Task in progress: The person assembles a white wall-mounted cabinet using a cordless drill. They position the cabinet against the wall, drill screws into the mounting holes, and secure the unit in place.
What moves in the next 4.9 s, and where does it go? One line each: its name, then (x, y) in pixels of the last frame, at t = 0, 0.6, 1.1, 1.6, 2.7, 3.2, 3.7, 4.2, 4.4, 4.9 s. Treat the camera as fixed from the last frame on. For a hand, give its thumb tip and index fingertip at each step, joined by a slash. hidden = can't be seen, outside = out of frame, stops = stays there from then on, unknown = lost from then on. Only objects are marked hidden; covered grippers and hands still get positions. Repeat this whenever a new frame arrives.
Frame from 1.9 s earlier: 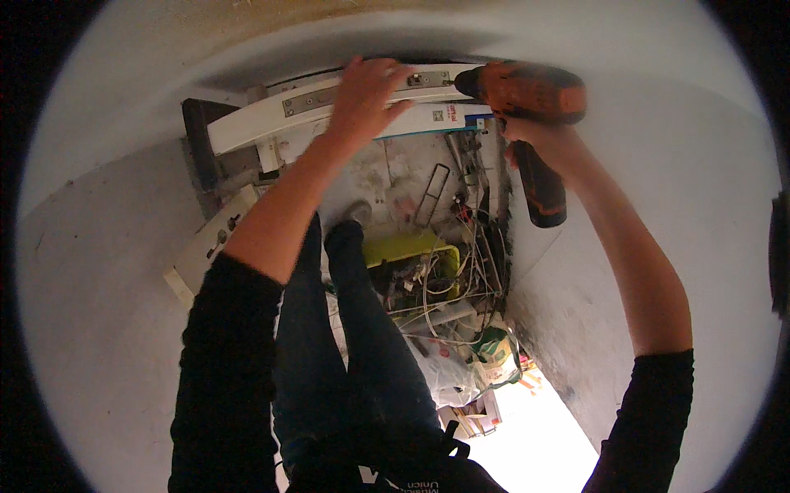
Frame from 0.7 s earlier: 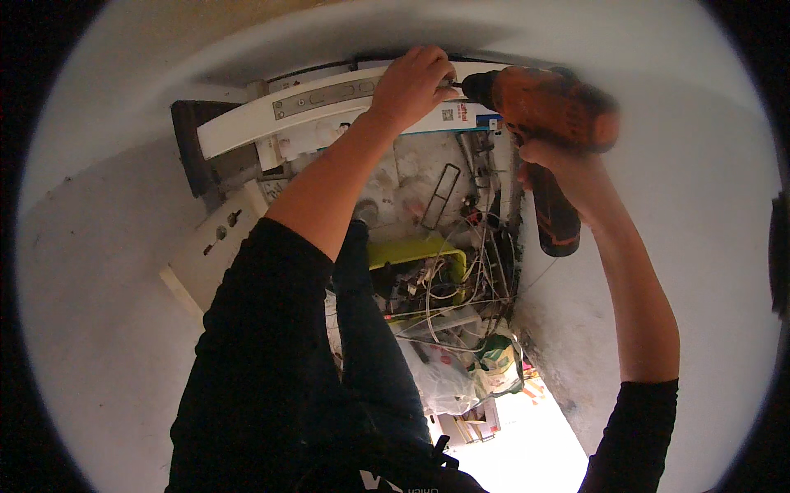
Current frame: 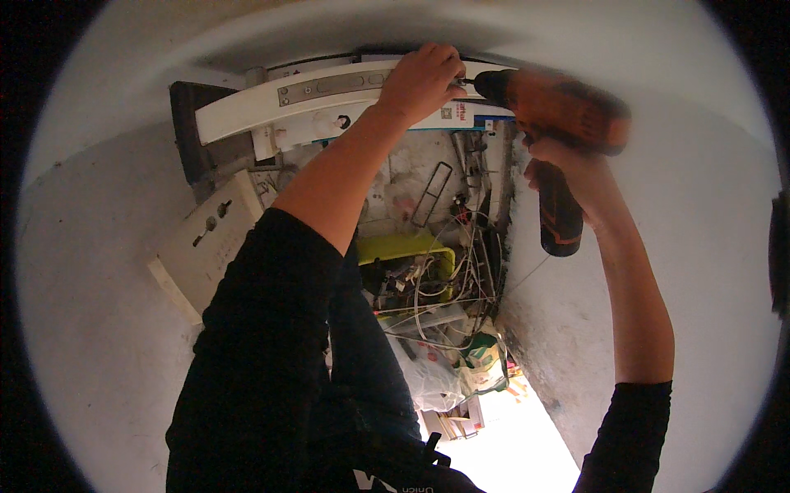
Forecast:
orange and black cordless drill: (555, 126) (557, 129) (559, 127) (561, 117) (562, 101) (574, 118) (582, 235) (533, 307) (530, 304) (409, 123)
left hand: (461, 93)/(455, 74) (462, 94)/(457, 75) (462, 92)/(458, 74) (465, 93)/(463, 66) (457, 86)/(460, 66) (462, 85)/(458, 75) (457, 86)/(463, 75) (424, 38)/(417, 43) (236, 87)/(250, 91) (295, 103)/(284, 66)
right hand: (535, 145)/(531, 139) (535, 153)/(528, 135) (536, 149)/(528, 134) (540, 139)/(539, 133) (545, 131)/(546, 122) (558, 147)/(560, 138) (557, 255)/(557, 235) (515, 321)/(513, 306) (510, 318)/(507, 302) (382, 161)/(383, 149)

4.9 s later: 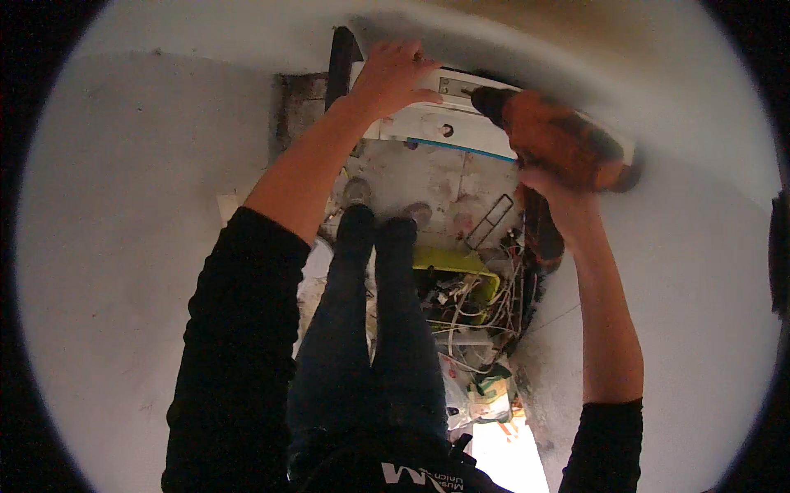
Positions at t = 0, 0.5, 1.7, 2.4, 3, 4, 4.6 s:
orange and black cordless drill: (553, 153) (529, 125) (517, 85) (522, 74) (538, 75) (529, 72) (530, 74)
right hand: (527, 174)/(524, 165) (502, 147)/(504, 140) (490, 101)/(492, 108) (501, 98)/(501, 112) (527, 111)/(527, 107) (511, 104)/(512, 101) (511, 108)/(511, 102)

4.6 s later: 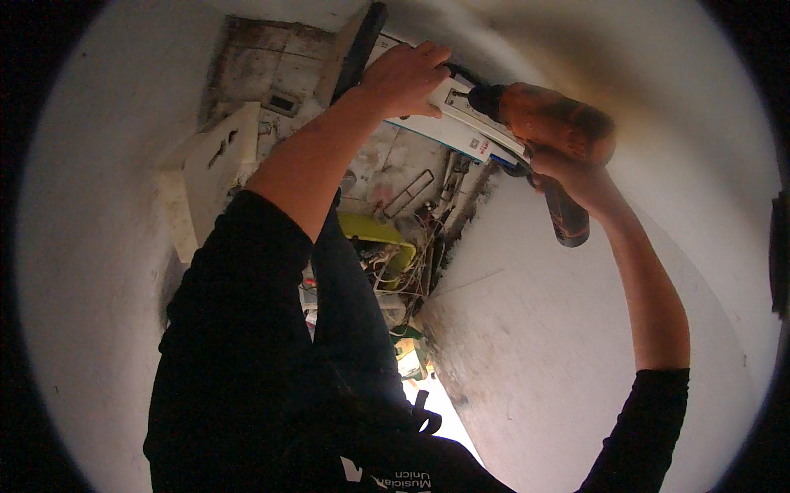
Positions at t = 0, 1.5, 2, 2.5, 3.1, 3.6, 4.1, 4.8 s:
orange and black cordless drill: (553, 136) (486, 309) (477, 329) (490, 323) (472, 327) (499, 255) (534, 168) (545, 171)
left hand: (435, 107)/(440, 70) (510, 142)/(506, 115) (496, 123)/(496, 104) (519, 128)/(520, 108) (505, 130)/(506, 112) (496, 128)/(499, 114) (490, 133)/(499, 123) (467, 128)/(489, 103)
right hand: (529, 158)/(523, 145) (457, 314)/(450, 310) (450, 329)/(441, 325) (459, 319)/(447, 311) (440, 317)/(431, 311) (467, 242)/(465, 240) (515, 171)/(531, 171) (483, 178)/(477, 173)

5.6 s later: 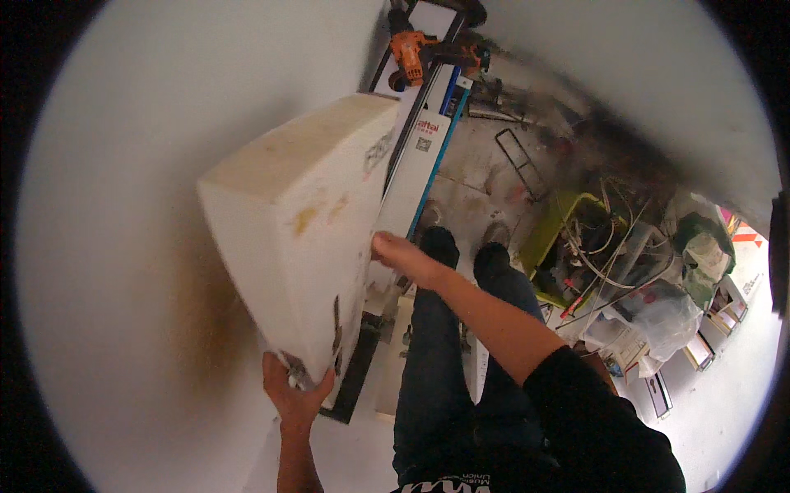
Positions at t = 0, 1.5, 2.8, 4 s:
white FIRM lock display stand with dark rectangular base: (315, 234) hidden (652, 427) (570, 400)
metal mortise lock body: (298, 372) hidden (697, 257) (681, 220)

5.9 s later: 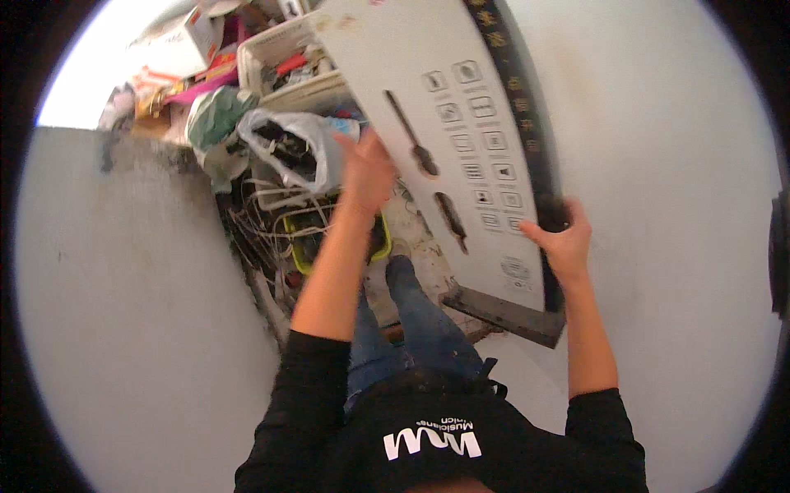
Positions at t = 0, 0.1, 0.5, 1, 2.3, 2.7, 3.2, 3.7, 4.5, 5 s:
orange and black cordless drill: (330, 409) (330, 409) (330, 409) (330, 409) (330, 409) (330, 409) (330, 409) (330, 409) (330, 399) (324, 387)
white FIRM lock display stand with dark rectangular base: (463, 160) (447, 153) (354, 206) (502, 187) (458, 98) (458, 98) hidden hidden hidden hidden
black-edged white lock display stand with round base: (359, 391) (359, 391) (359, 391) (359, 391) (359, 391) (359, 391) (359, 391) (359, 391) (372, 383) (366, 390)
left hand: (335, 135)/(400, 132) (281, 80)/(341, 76) (289, 105)/(315, 104) (551, 115)/(544, 139) (434, 201)/(425, 200) (350, 345)/(354, 343) (450, 379)/(455, 373) (465, 357)/(469, 351) (432, 383)/(435, 368) (426, 385)/(433, 374)
right hand: (520, 224)/(542, 206) (503, 235)/(529, 212) (444, 267)/(461, 242) (480, 231)/(488, 216) (487, 151)/(499, 152) (458, 199)/(458, 187) (367, 276)/(364, 267) (336, 327)/(326, 323) (326, 380)/(317, 396) (325, 368)/(311, 374)

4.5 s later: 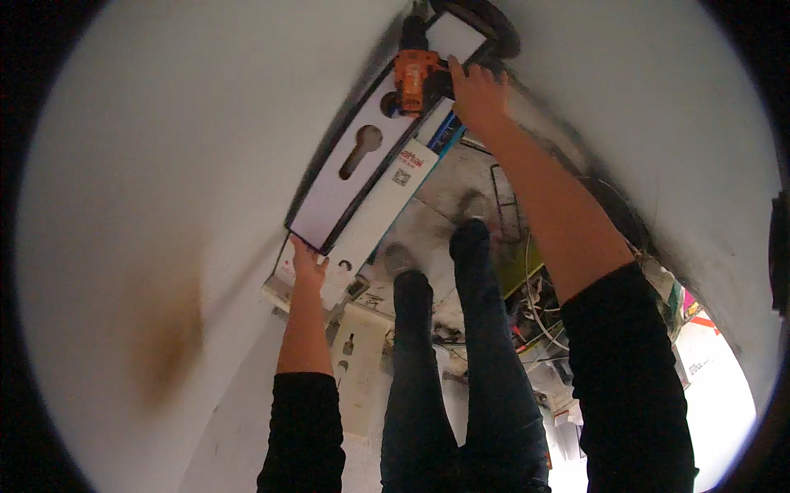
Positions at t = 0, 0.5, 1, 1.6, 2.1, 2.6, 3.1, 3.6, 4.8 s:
orange and black cordless drill: (426, 71) (486, 131) (562, 367) (538, 354) (506, 166) (486, 129) (543, 259) (482, 321) (496, 361)
black-edged white lock display stand with round base: (365, 145) (372, 138) (378, 134) (401, 147) (388, 166) (390, 167) (446, 294) (410, 383) (274, 390)
left hand: (290, 235)/(305, 238) (299, 242)/(303, 246) (296, 258)/(291, 250) (328, 275)/(331, 273) (339, 272)/(342, 269) (329, 263)/(324, 254) (381, 374)/(371, 358) (411, 471)/(396, 469) (278, 392)/(267, 395)
right hand: (460, 106)/(454, 58) (504, 172)/(520, 138) (539, 385)/(563, 372) (510, 368)/(510, 352) (495, 176)/(480, 166) (492, 111)/(470, 106) (553, 239)/(536, 228) (496, 307)/(477, 302) (507, 348)/(499, 344)

